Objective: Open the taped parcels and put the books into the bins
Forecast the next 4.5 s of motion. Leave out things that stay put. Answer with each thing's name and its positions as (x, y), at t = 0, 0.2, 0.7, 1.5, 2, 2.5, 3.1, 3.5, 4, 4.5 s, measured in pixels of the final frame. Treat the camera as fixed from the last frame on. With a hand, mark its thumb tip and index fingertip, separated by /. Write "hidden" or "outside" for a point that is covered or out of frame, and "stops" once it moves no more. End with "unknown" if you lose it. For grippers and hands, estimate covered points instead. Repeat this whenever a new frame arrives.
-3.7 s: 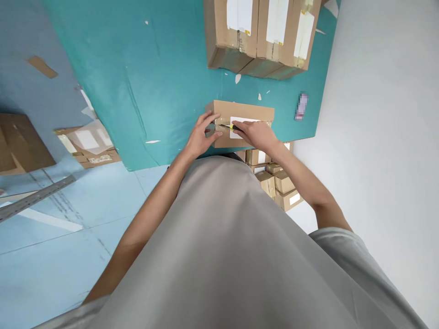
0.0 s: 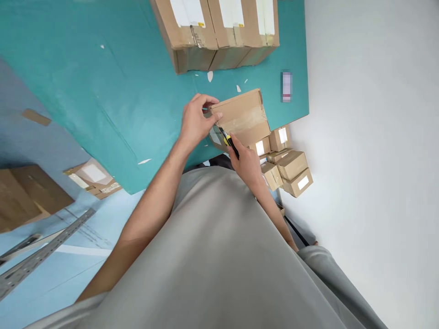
taped cardboard parcel with white label: (239, 121) (238, 122) (239, 121) (241, 122) (242, 125) (244, 123) (218, 119) (223, 118) (222, 118) (229, 122)
black and yellow utility knife: (230, 143) (230, 142) (230, 142) (229, 148) (230, 149) (262, 134) (252, 114) (252, 123) (253, 123) (260, 133)
left hand: (220, 115)/(219, 106) (222, 116)/(220, 106) (225, 113)/(220, 106) (227, 116)/(219, 107) (226, 116)/(220, 109) (224, 116)/(211, 99) (207, 105)/(183, 91) (221, 110)/(205, 96) (221, 109)/(207, 96) (227, 112)/(215, 99)
right hand: (228, 147)/(230, 133) (231, 147)/(232, 134) (230, 147)/(233, 131) (232, 155)/(231, 144) (235, 158)/(232, 143) (260, 138)/(258, 128) (252, 116)/(246, 115) (253, 125)/(250, 116) (253, 124)/(253, 116) (260, 135)/(257, 131)

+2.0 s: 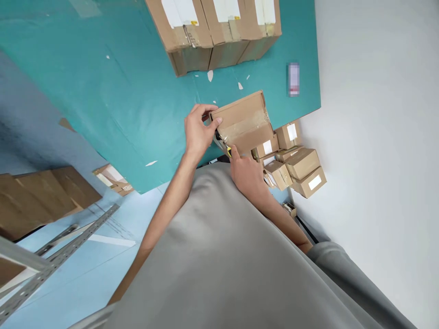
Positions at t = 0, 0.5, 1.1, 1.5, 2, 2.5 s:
taped cardboard parcel with white label: (241, 124) (242, 122) (215, 120) (220, 118) (219, 119) (226, 122)
black and yellow utility knife: (228, 150) (262, 133) (252, 112) (252, 121) (252, 121) (260, 132)
left hand: (223, 116)/(217, 109) (219, 117)/(206, 99) (201, 106)/(178, 93) (216, 110)/(201, 96) (216, 109)/(203, 96) (222, 112)/(211, 99)
right hand: (233, 159)/(231, 143) (259, 138)/(257, 127) (251, 114)/(246, 113) (252, 124)/(250, 114) (252, 123)/(253, 114) (260, 134)/(258, 130)

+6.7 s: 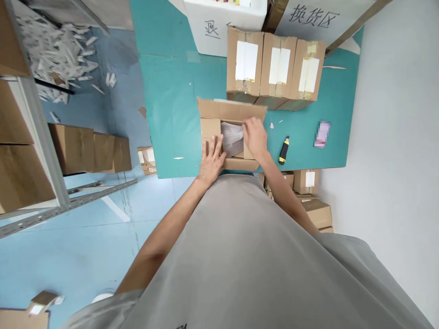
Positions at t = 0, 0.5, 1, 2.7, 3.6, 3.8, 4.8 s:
taped cardboard parcel with white label: (231, 135) (228, 145) (232, 146) (236, 160) stops
tan book with colorful semicircles: hidden hidden hidden (235, 139) (210, 70) (240, 108) (222, 149)
white packing sheet: (233, 139) (233, 139) (233, 139) (251, 136) (234, 153) stops
left hand: (232, 165)/(232, 151) (215, 156)/(210, 140) (224, 151)/(214, 142) (240, 142)/(234, 138) (202, 130)/(188, 129) (230, 152)/(235, 155) (217, 143)/(216, 111)
right hand: (244, 126)/(240, 123) (235, 154)/(230, 149) (257, 151)/(256, 145) (260, 137)/(255, 135) (270, 137)/(266, 123) (254, 123)/(250, 102) (242, 156)/(242, 142)

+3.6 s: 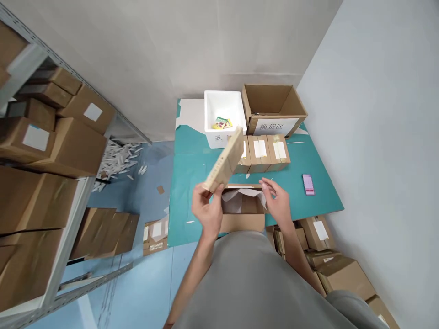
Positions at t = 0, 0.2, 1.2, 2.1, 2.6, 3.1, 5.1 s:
tan book with colorful semicircles: (225, 161) (240, 173) (232, 197) (258, 170) (256, 176) (256, 170) (275, 185)
left hand: (222, 186)/(214, 187) (237, 199)/(241, 200) (230, 191)/(229, 176) (252, 190)/(249, 182) (246, 189)/(244, 184) (251, 197)/(251, 185) (284, 206)/(285, 195)
right hand: (261, 186)/(258, 179) (247, 177)/(244, 169) (245, 200)/(244, 192) (252, 182)/(253, 171) (265, 182)/(257, 173) (251, 189)/(248, 177) (269, 177)/(250, 177)

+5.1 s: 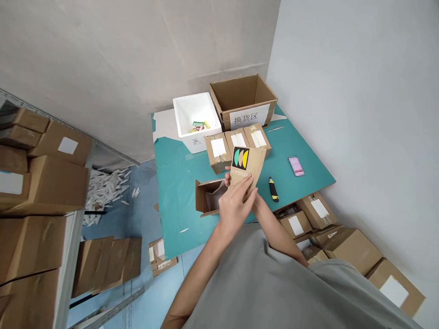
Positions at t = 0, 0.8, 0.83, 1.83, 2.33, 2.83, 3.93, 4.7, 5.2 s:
tan book with colorful semicircles: (246, 171) (232, 179) (231, 179) (224, 168) (236, 164) (236, 161) (234, 132) (197, 123) (197, 123)
left hand: (255, 189)/(255, 178) (208, 177)/(209, 182) (209, 177)/(208, 181) (201, 169)/(204, 171) (252, 181)/(251, 171) (237, 180)/(228, 159) (219, 126)/(213, 125) (173, 157)/(170, 160) unknown
right hand: (239, 165)/(224, 170) (240, 176)/(243, 174) (239, 176)/(243, 173) (238, 166)/(235, 173) unknown

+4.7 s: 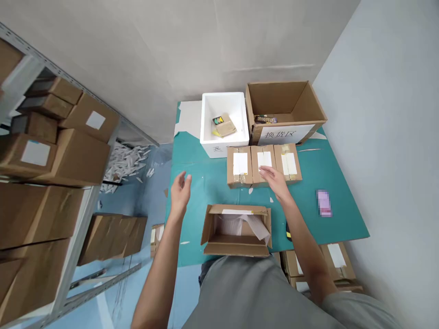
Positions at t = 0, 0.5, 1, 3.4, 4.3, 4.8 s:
taped cardboard parcel with white label: (237, 230) (235, 233) (236, 254) (233, 245) (216, 232) (214, 224)
right hand: (260, 170)/(258, 167) (266, 224)/(265, 217) (272, 231)/(268, 226) unknown

